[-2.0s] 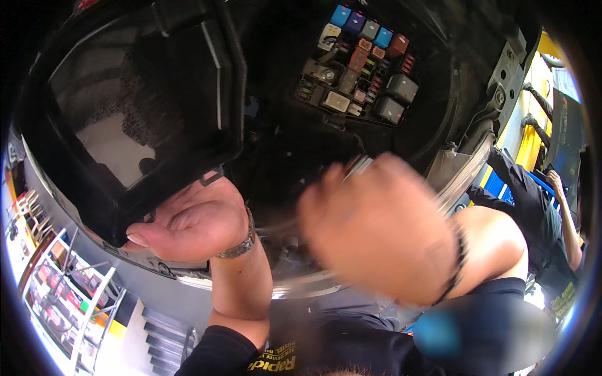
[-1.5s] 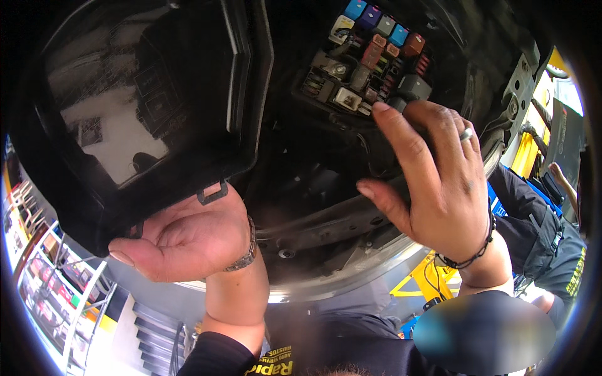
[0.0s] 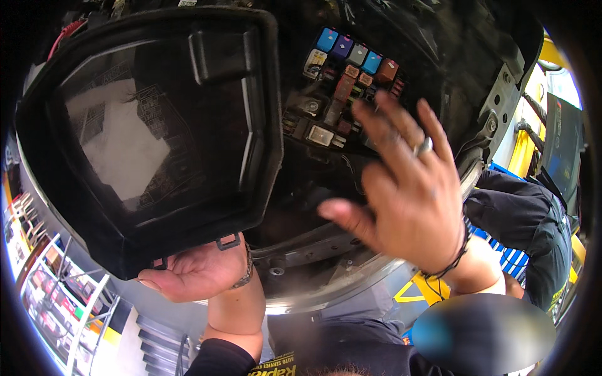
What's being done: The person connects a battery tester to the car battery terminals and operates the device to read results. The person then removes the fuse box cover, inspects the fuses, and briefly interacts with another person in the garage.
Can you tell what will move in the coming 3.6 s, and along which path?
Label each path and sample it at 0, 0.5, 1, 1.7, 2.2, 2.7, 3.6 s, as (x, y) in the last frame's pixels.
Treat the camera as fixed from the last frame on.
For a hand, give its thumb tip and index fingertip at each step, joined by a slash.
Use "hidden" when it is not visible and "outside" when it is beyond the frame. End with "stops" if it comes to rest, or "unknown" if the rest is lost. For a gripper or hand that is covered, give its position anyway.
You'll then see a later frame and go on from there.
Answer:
black plastic fuse box cover: (155, 136) (160, 133) (163, 137) (140, 152) (145, 149) (143, 140) (159, 147)
left hand: (126, 276)/(149, 231) (128, 274)/(152, 236) (128, 274)/(146, 231) (138, 271)/(155, 228) (153, 277)/(162, 235) (136, 274)/(168, 242) (135, 258)/(117, 215)
right hand: (325, 215)/(380, 194) (332, 207)/(379, 179) (327, 197)/(370, 169) (326, 170)/(369, 156) (369, 83)/(353, 68) (340, 83)/(323, 72) outside

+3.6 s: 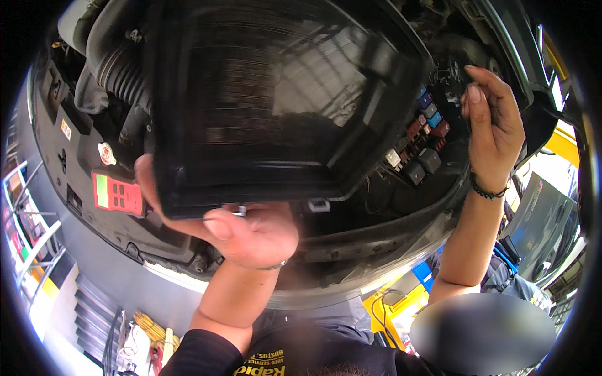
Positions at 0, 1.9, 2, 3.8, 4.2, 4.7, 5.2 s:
black plastic fuse box cover: (277, 102) (404, 116) (403, 117) (439, 112) (412, 109) (429, 112) (421, 111)
left hand: (198, 215)/(156, 153) (368, 200)/(291, 95) (366, 201)/(288, 96) (388, 182)/(352, 92) (353, 197)/(282, 96) (363, 212)/(294, 109) (362, 206)/(291, 103)
right hand: (472, 88)/(468, 70) (493, 117)/(471, 75) (492, 117)/(470, 77) (511, 88)/(468, 28) (472, 67)/(454, 44) (481, 55)/(476, 53) (473, 54)/(471, 64)

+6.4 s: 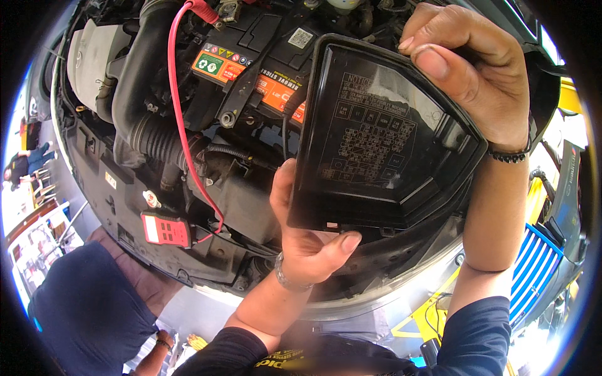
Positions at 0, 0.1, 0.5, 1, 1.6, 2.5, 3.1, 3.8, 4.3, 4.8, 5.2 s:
black plastic fuse box cover: (381, 134) (381, 134) (384, 139) (388, 138) (389, 140) (383, 143) (409, 181) (433, 181) (473, 165) (471, 128) (456, 129)
left hand: (353, 235)/(283, 160) (347, 231)/(284, 157) (346, 227)/(293, 153) (350, 235)/(288, 163) (353, 236)/(285, 165) (354, 242)/(291, 155) (393, 269)/(356, 175) (399, 256)/(386, 151) (413, 265)/(392, 167) (188, 211)/(149, 229) (196, 215)/(150, 231)
right hand: (415, 69)/(429, 66) (411, 69)/(425, 70) (422, 66)/(416, 58) (415, 69)/(423, 65) (415, 67)/(409, 62) (412, 57)/(399, 61) (449, 111)/(420, 76) (487, 102)/(421, 58) (518, 76)/(463, 34) (495, 66)/(444, 29) (478, 68)/(432, 31)

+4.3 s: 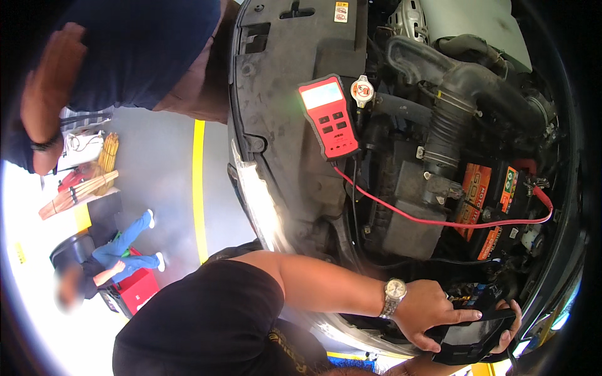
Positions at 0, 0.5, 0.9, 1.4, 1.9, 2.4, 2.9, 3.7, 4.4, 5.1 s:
black plastic fuse box cover: (473, 337) (475, 323) (473, 317) (468, 317) (471, 321) (464, 322) (463, 321) (461, 323) stops
red and black battery tester with cables: (328, 117) (327, 109) (328, 110) (487, 127) (464, 128) (483, 166) (481, 164) (469, 145) (458, 133) (458, 134)
left hand: (430, 347)/(476, 311) (357, 138)/(314, 87) (351, 146)/(311, 87) (453, 157)/(461, 104) (449, 198)/(435, 117) (450, 208)/(446, 137) (450, 206)/(443, 137) (446, 188)/(432, 121) (440, 167)/(424, 111) (437, 166)/(423, 107)
right hand: (508, 335)/(516, 302) (509, 324)/(516, 291) (507, 318)/(514, 286) (502, 322)/(508, 286) (500, 319)/(502, 282) (498, 320)/(501, 286) (497, 321)/(498, 286) (492, 320)/(492, 285) (491, 317)/(492, 285) (489, 315)/(490, 283)

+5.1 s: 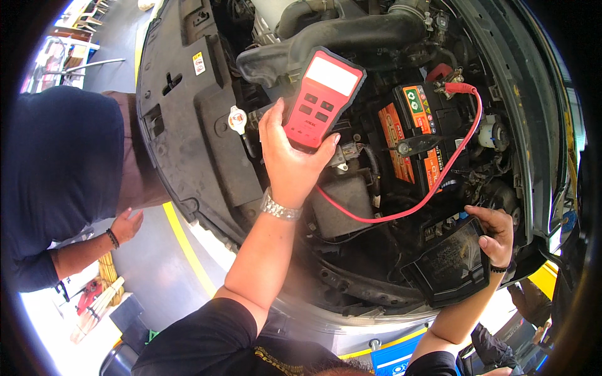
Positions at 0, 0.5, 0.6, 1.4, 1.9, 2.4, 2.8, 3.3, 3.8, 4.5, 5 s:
black plastic fuse box cover: (451, 262) (449, 261) (449, 260) (445, 273) (440, 269) (415, 261) (420, 278) (329, 313) (338, 299) (338, 295) (343, 294)
left hand: (333, 138)/(281, 101) (330, 136)/(276, 101) (321, 135)/(278, 108) (397, 96)/(423, 84) (405, 339)/(412, 325) outside outside (214, 219)/(204, 213) (194, 125)/(186, 120) (218, 131)/(196, 127) unknown
right hand: (483, 241)/(468, 207) (481, 239)/(468, 205) (481, 238)/(466, 204) (455, 250)/(445, 224) (452, 260)/(439, 231) (453, 241)/(451, 214) (447, 260)/(446, 228) (339, 282)/(325, 260) (357, 267)/(345, 240) stops

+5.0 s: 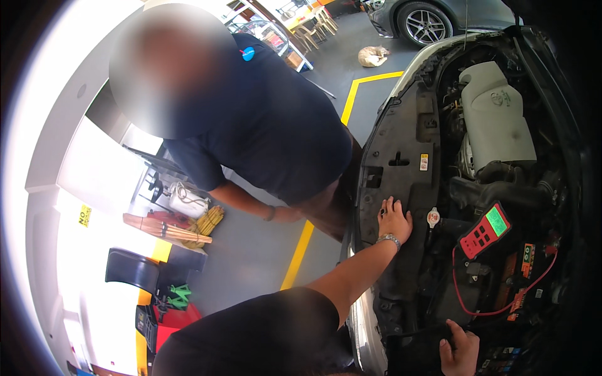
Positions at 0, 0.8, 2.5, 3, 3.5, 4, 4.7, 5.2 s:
black plastic fuse box cover: (420, 356) (436, 356) (554, 304) (553, 306) hidden hidden hidden hidden
right hand: (444, 340)/(449, 323) (431, 347)/(440, 325) unknown

